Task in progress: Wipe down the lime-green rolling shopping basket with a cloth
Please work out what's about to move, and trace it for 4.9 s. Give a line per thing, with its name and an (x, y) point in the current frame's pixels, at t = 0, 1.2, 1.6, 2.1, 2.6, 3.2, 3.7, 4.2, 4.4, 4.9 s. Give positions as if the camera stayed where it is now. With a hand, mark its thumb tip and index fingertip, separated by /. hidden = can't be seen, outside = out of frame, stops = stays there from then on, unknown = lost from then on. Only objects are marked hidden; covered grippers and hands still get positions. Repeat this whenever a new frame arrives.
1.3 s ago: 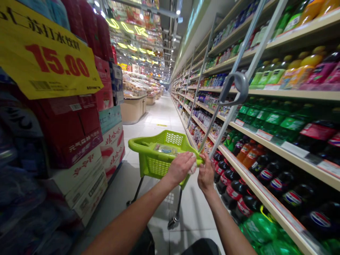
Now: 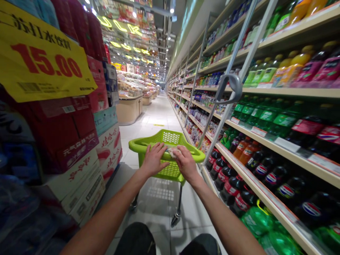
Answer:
lime-green rolling shopping basket: (166, 156) (166, 158) (169, 158) (172, 157) (169, 159) (171, 165) (169, 171) (165, 168) (175, 176) (168, 180)
small white cloth: (173, 152) (195, 157) (205, 154) (194, 154) (182, 154) (173, 160) (186, 159) (195, 157) (189, 159) (203, 168)
left hand: (168, 161)/(168, 147) (171, 162)/(172, 153) (175, 164)/(176, 154) (165, 159)/(165, 152) (164, 163)/(165, 154) (166, 170)/(168, 159) (162, 246)/(170, 220) outside/(179, 254) (166, 173)/(171, 156) (149, 176)/(156, 164)
right hand: (178, 157)/(173, 151) (193, 163)/(192, 153) (205, 160)/(200, 150) (198, 160)/(193, 150) (188, 160)/(182, 150) (180, 165)/(173, 154) (190, 169)/(185, 157) (194, 159)/(191, 153) (194, 162)/(189, 155) (202, 169)/(196, 159)

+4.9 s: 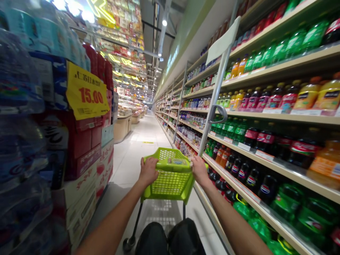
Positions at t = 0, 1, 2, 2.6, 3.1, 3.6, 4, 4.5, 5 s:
lime-green rolling shopping basket: (168, 173) (176, 176) (170, 172) (169, 174) (172, 181) (173, 178) (172, 181) stops
small white cloth: (191, 162) (205, 167) (182, 163) (201, 163) (212, 169) (213, 170) (207, 179) (204, 169) (196, 170)
left hand: (154, 171)/(159, 162) (164, 174)/(168, 166) (170, 173)/(168, 162) (185, 176)/(185, 165) (175, 188)/(176, 172) (177, 192)/(179, 174) (176, 191)/(179, 174) (171, 191)/(175, 175) (169, 192)/(174, 176)
right hand: (191, 163)/(186, 157) (204, 169)/(199, 160) (185, 167)/(179, 159) (205, 168)/(200, 161) (211, 170)/(209, 163) (215, 176)/(211, 166) (210, 184)/(205, 175) (207, 180)/(202, 172) (196, 174)/(191, 167)

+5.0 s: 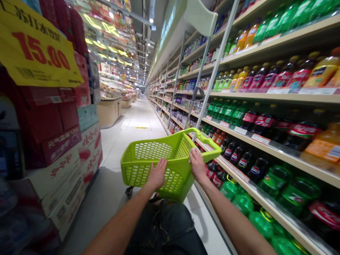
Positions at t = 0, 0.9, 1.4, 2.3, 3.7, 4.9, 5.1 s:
lime-green rolling shopping basket: (164, 166) (166, 162) stops
small white cloth: (191, 154) (164, 159) (148, 160) (126, 175) (156, 165) (172, 163) (178, 174)
left hand: (162, 177)/(167, 161) (148, 177)/(152, 161) (137, 177)/(140, 162) (112, 181)/(112, 167) (142, 176)/(149, 162) (162, 174)/(168, 161) (165, 174)/(171, 160)
right hand: (190, 158)/(185, 151) (168, 163)/(163, 158) (150, 168)/(145, 162) (127, 184)/(122, 180) (156, 178)/(151, 172) (174, 175)/(171, 168) (180, 179)/(174, 173)

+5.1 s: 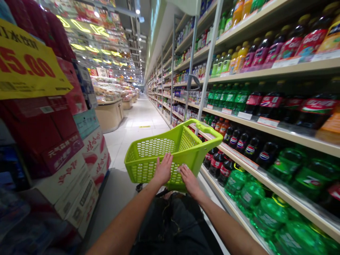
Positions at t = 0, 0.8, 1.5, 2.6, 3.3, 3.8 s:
small white cloth: (180, 169) (200, 150) (208, 146) (175, 148) (189, 153) (185, 157)
left hand: (167, 170)/(172, 156) (170, 169)/(174, 153) (168, 171)/(173, 154) (158, 171)/(162, 155) (158, 173)/(161, 156) (159, 174)/(162, 157)
right hand: (183, 173)/(177, 167) (204, 151)/(201, 142) (210, 151)/(206, 142) (181, 154)/(174, 150) (194, 164)/(188, 157) (190, 166)/(183, 159)

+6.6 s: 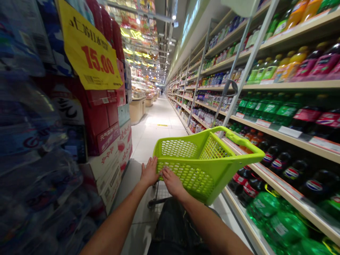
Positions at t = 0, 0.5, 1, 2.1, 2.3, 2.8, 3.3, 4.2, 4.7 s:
small white cloth: (162, 172) (159, 173) (188, 156) (217, 152) (236, 145) (230, 150) (228, 152) (224, 170) (216, 153)
left hand: (156, 173)/(157, 159) (151, 171)/(156, 157) (156, 170)/(160, 157) (182, 170)/(188, 157) (182, 170)/(187, 157) (183, 172)/(187, 158) (183, 172)/(188, 158) (187, 174)/(191, 159) (187, 175)/(192, 160)
right hand: (164, 178)/(159, 172) (159, 180)/(156, 175) (190, 163)/(184, 155) (223, 159)/(216, 152) (237, 154)/(232, 147) (235, 153)/(230, 147) (232, 158)/(227, 154) (231, 173)/(224, 164) (221, 160)/(215, 154)

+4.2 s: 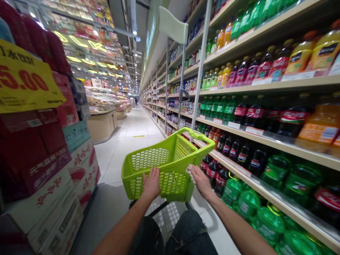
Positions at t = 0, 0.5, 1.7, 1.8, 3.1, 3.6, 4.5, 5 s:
lime-green rolling shopping basket: (164, 167) (164, 167) (165, 166) (167, 165) (168, 154) (168, 151) (168, 150) (170, 149)
small white cloth: (190, 171) (181, 156) (172, 159) (166, 163) (171, 156) (163, 158) (168, 161) (176, 167)
left hand: (155, 185)/(159, 168) (154, 186)/(159, 169) (152, 187)/(156, 168) (152, 187)/(154, 168) (157, 177)/(157, 162) (156, 178)/(154, 163) (155, 180)/(155, 166) (156, 176)/(158, 166)
right hand: (196, 172)/(190, 165) (187, 162)/(181, 157) (177, 164)/(171, 158) (172, 169)/(166, 166) (172, 159)/(168, 156) (168, 160)/(164, 157) (172, 164)/(166, 159) (179, 169)/(175, 162)

